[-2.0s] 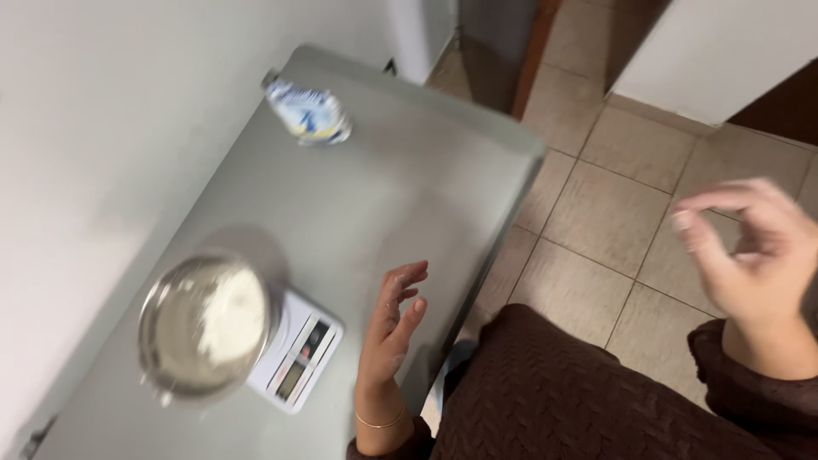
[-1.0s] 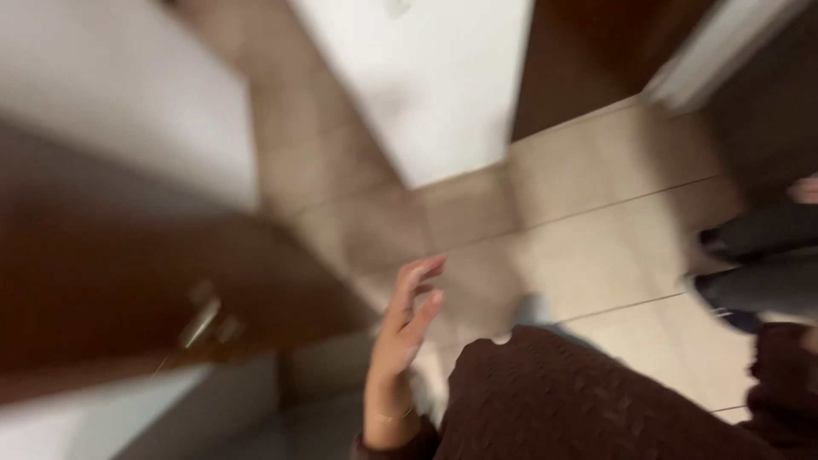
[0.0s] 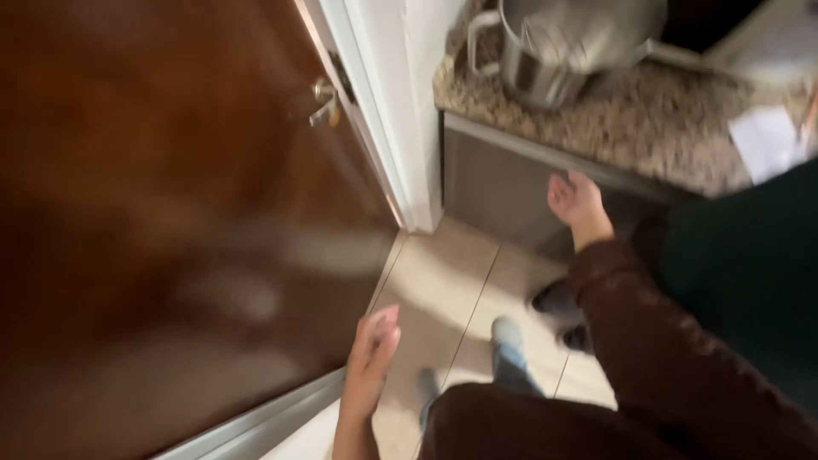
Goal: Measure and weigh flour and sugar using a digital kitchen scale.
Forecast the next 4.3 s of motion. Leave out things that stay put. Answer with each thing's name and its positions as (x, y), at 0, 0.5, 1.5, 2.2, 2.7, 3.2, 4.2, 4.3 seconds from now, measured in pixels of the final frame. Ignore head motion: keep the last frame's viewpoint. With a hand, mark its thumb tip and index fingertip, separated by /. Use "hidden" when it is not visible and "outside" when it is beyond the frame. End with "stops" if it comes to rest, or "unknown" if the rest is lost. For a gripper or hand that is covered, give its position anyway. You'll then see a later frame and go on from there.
translucent sugar container with yellow-green cap: hidden hidden (643, 156) (624, 161) (593, 164) (536, 289) (373, 430) outside
gray cabinet door with metal top edge: (530, 198) (530, 198) (530, 198) (506, 116) (482, 117) (484, 149) hidden hidden
left hand: (393, 335)/(395, 313) (389, 258)/(392, 249) (459, 146)/(438, 134) (467, 138)/(458, 136) (464, 150)/(456, 158) (498, 127)/(521, 146) outside outside
right hand: (571, 173)/(566, 169) (576, 168)/(577, 168) (669, 140)/(707, 134) (625, 132)/(669, 126) (594, 178)/(644, 160) (543, 305)/(570, 250) (386, 404)/(304, 409) outside

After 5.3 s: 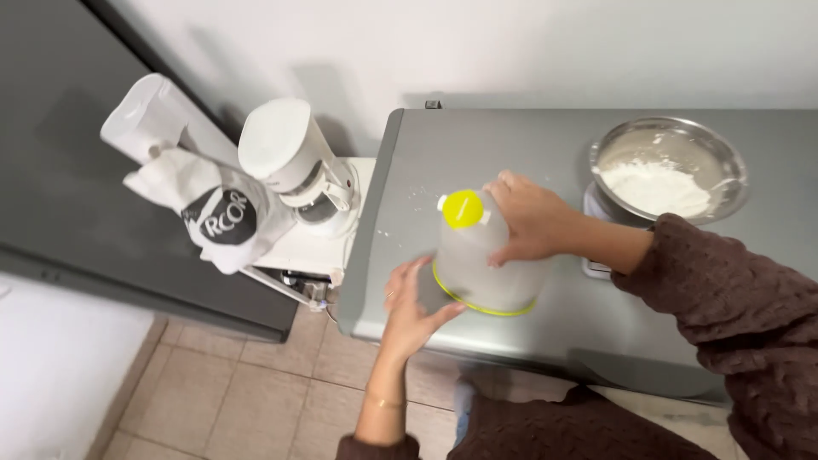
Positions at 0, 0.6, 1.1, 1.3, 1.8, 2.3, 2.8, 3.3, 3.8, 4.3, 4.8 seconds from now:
translucent sugar container with yellow-green cap: (488, 256) (497, 247) (501, 245) (503, 245) (507, 251) (542, 252) outside outside outside outside outside
left hand: (461, 303)/(427, 257) (492, 288)/(465, 212) (494, 285)/(462, 209) (495, 284)/(463, 210) (486, 300)/(457, 220) (521, 282)/(513, 227) outside (802, 340)/(790, 274) outside/(771, 231) outside/(767, 233) outside/(758, 234)
right hand: (492, 266)/(488, 189) (457, 250)/(448, 217) (448, 233)/(446, 223) (450, 217)/(453, 227) (587, 212)/(547, 199) (556, 317)/(561, 275) (816, 331)/outside outside outside outside outside

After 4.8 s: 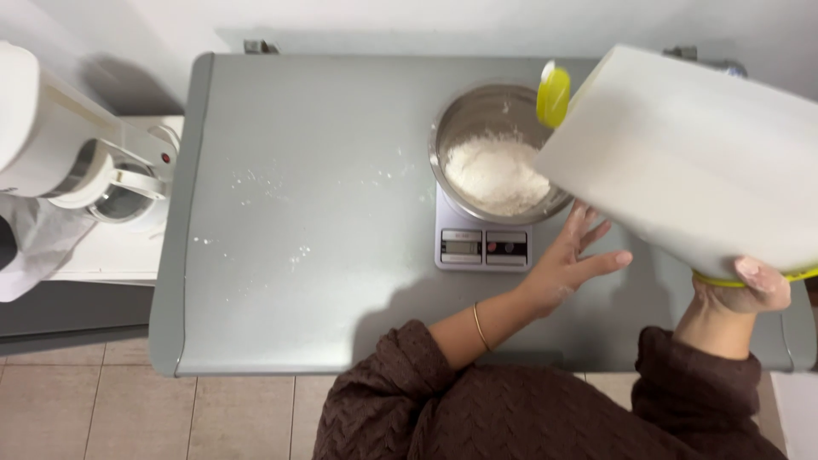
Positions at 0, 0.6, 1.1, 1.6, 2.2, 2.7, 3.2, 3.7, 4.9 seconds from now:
translucent sugar container with yellow-green cap: (690, 164) (688, 156) (696, 140) (695, 137) (693, 140) (709, 142) (687, 145) (681, 149) (704, 150)
left hand: (631, 258)/(586, 181) (631, 265)/(590, 194) (633, 274)/(595, 205) (636, 276)/(599, 205) (635, 278)/(598, 207) (647, 274)/(609, 199) (642, 275)/(602, 202) (639, 276)/(602, 206) (637, 279)/(599, 209)
right hand: (740, 257)/(756, 176) (756, 254)/(761, 168) (793, 235)/(768, 143) (771, 228)/(762, 135) (781, 233)/(764, 138) (796, 241)/(765, 144) (769, 247)/(756, 164) (748, 250)/(753, 161) outside/(778, 140)

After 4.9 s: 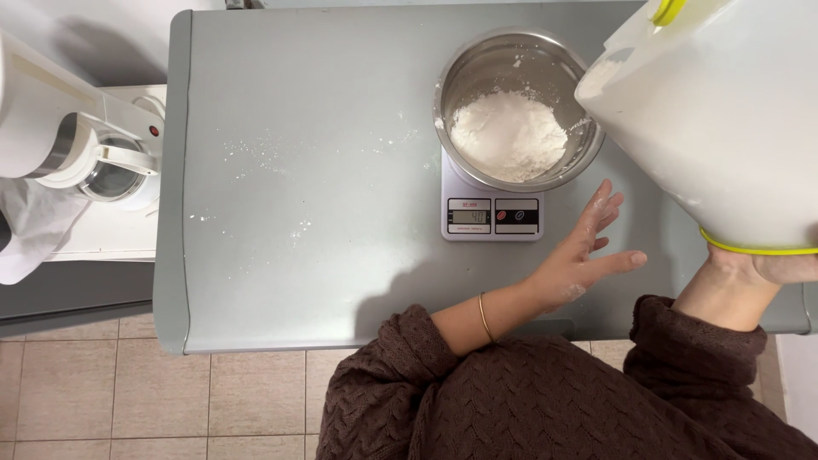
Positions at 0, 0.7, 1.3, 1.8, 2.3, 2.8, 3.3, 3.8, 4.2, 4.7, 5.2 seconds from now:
translucent sugar container with yellow-green cap: (722, 118) (701, 120) (695, 119) (702, 116) (717, 120) (715, 120) (701, 122) (687, 130) (688, 122) (692, 114) (714, 112)
right hand: outside/(805, 105) (773, 229)/(779, 129) (773, 233)/(778, 136) (785, 222)/(776, 132) outside/(802, 117) outside/(788, 119) (797, 223)/(781, 122) (761, 222)/(776, 131) (767, 221)/(765, 160) (770, 221)/(768, 176) (817, 217)/(774, 120)

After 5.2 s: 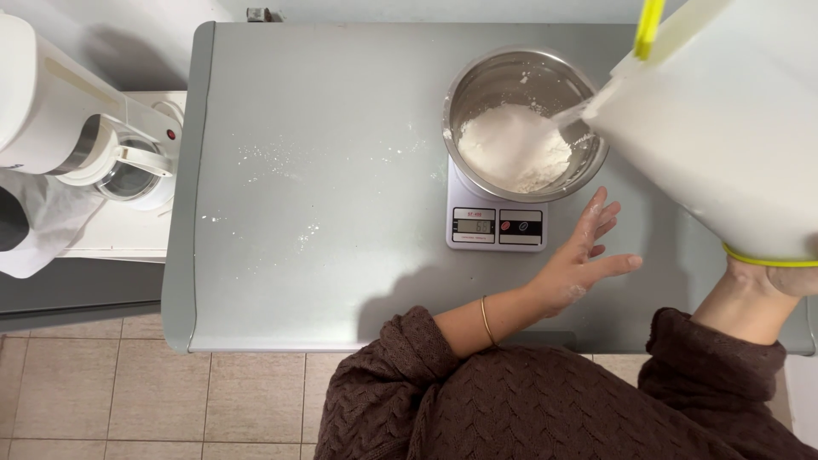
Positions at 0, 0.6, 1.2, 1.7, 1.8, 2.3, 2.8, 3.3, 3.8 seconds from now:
translucent sugar container with yellow-green cap: (726, 125) (697, 133) (704, 131) (728, 133) (726, 133) (733, 137) (689, 210) (721, 224) (754, 225)
left hand: (640, 261)/(600, 192) (640, 263)/(601, 195) (631, 266)/(596, 198) (642, 269)/(602, 198) (643, 269)/(601, 198) (651, 272)/(603, 193) (722, 295)/(677, 163) (716, 267)/(736, 172) (681, 245)/(731, 167)
right hand: outside/(788, 134) (769, 239)/(775, 167) (772, 237)/(776, 169) outside/(796, 123) outside/(798, 123) (775, 230)/(762, 153) (706, 281)/(674, 228) (662, 279)/(753, 259) (702, 228)/(817, 194)

